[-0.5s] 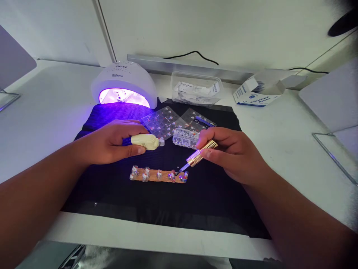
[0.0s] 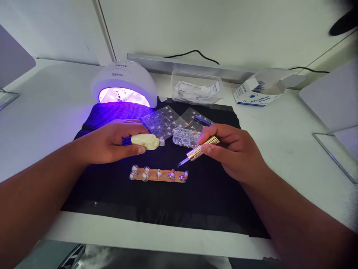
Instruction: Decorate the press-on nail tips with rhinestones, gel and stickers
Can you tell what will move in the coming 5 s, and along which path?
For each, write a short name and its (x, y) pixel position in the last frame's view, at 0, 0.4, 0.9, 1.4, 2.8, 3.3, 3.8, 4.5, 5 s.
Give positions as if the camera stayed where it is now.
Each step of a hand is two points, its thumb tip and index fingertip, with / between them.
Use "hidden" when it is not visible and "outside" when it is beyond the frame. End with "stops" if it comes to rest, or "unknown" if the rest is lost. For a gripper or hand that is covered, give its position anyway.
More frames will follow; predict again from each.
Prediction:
cream gel polish bottle: (146, 141) (148, 144) (150, 146) (154, 149) (154, 149) (151, 147) (151, 147) (154, 153) (156, 154)
gold cap with gel brush: (202, 149) (215, 140) (207, 138) (185, 149) (188, 151) (200, 146) (200, 146) (195, 155) (196, 157)
left hand: (146, 149)/(149, 145) (148, 151)/(150, 148) (149, 154)/(153, 150) (153, 157)/(155, 153) (156, 159)/(156, 154) (152, 156)/(153, 151) (152, 157)/(153, 151) (158, 164)/(152, 163) (157, 167)/(151, 165)
right hand: (198, 145)/(199, 146) (210, 135)/(212, 135) (203, 133)/(205, 132) (184, 149)/(185, 146) (184, 154)/(185, 150) (195, 146)/(195, 143) (193, 147)/(194, 144) (186, 161)/(190, 158) (187, 163)/(188, 162)

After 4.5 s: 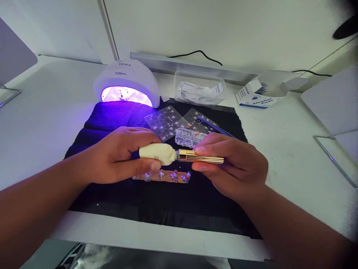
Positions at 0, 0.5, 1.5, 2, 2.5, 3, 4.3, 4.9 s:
cream gel polish bottle: (158, 153) (160, 155) (152, 149) (150, 148) (152, 150) (158, 154) (155, 149) (149, 143)
gold cap with gel brush: (200, 157) (201, 159) (224, 149) (225, 149) (220, 150) (197, 155) (209, 147) (217, 145)
left hand: (162, 165)/(156, 163) (161, 167)/(154, 165) (152, 159)/(153, 155) (151, 158)/(152, 154) (151, 159)/(152, 155) (159, 164)/(157, 160) (157, 160)/(157, 154) (150, 152)/(151, 147)
right hand: (190, 163)/(194, 160) (191, 164)/(193, 164) (215, 152)/(218, 142) (215, 149)/(218, 140) (211, 152)/(212, 143) (189, 157)/(192, 155) (199, 148)/(200, 142) (213, 146)/(210, 140)

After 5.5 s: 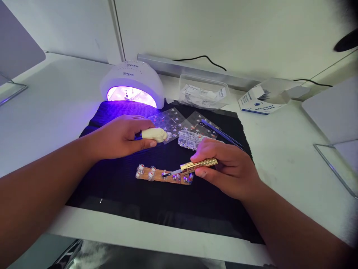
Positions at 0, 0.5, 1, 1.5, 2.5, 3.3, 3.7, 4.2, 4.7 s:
right hand: (193, 169)/(191, 164) (190, 170)/(190, 168) (192, 175)/(191, 171) (194, 170)/(192, 167) (196, 172)/(192, 174) (193, 170)/(191, 172) (194, 168)/(192, 169) (193, 163)/(191, 163) (192, 166)/(190, 167)

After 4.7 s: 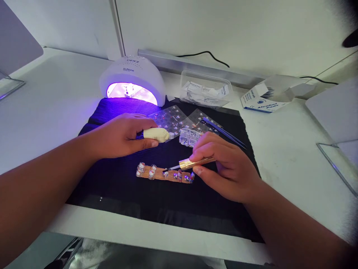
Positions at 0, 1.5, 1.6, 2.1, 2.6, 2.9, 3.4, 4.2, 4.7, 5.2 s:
gold cap with gel brush: (197, 161) (191, 192) (191, 193) (203, 194) (186, 210) (181, 210) (184, 206) (189, 205) (189, 201) (190, 198)
right hand: (194, 165)/(192, 166) (184, 188)/(182, 190) (185, 189)/(183, 193) (195, 186)/(195, 197) (186, 201)/(179, 205) (182, 201)/(177, 210) (182, 201)/(179, 209) (187, 199)/(184, 214) (183, 192)/(181, 203) (185, 191)/(182, 203)

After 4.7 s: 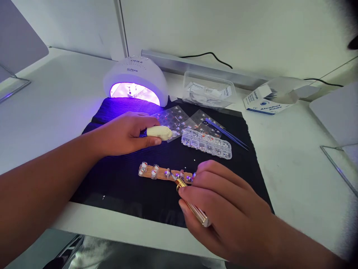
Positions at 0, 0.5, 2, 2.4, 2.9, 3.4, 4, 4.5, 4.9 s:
cream gel polish bottle: (161, 132) (160, 132) (159, 132) (159, 137) (161, 142) (165, 146) (159, 143) (144, 119) (145, 119)
gold cap with gel brush: (191, 201) (193, 198) (227, 169) (230, 146) (222, 146) (198, 149) (195, 150) (205, 117) (182, 149)
left hand: (159, 140)/(158, 136) (160, 140)/(158, 136) (159, 140)/(156, 136) (159, 146)/(161, 140) (161, 151)/(162, 146) (168, 156)/(165, 151) (161, 154)/(162, 147) (145, 127)/(148, 126) (147, 126)/(150, 125)
right hand: (185, 192)/(183, 202) (187, 191)/(184, 203) (214, 168)/(215, 168) (219, 146)/(222, 140) (212, 145)/(212, 140) (189, 150)/(187, 147) (186, 152)/(190, 149) (194, 118)/(195, 117) (179, 145)/(175, 148)

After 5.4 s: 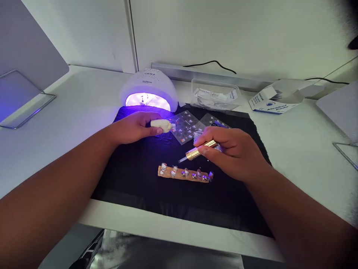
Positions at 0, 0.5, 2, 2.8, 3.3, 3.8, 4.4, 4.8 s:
cream gel polish bottle: (162, 126) (162, 126) (162, 127) (164, 128) (167, 132) (168, 133) (165, 129) (166, 129)
gold cap with gel brush: (201, 149) (202, 149) (198, 150) (223, 125) (211, 129) (197, 133) (209, 145) (190, 158)
left hand: (165, 131)/(167, 129) (164, 132)/(164, 130) (165, 133)/(161, 132) (168, 134)/(164, 134) (171, 139)/(169, 138) (173, 140)/(170, 139) (169, 135)/(165, 135) (169, 136)/(167, 135)
right hand: (198, 146)/(195, 151) (199, 146)/(197, 149) (197, 147)/(192, 152) (222, 119)/(219, 119) (210, 124)/(205, 126) (197, 131)/(192, 130) (206, 141)/(202, 138) (188, 155)/(187, 158)

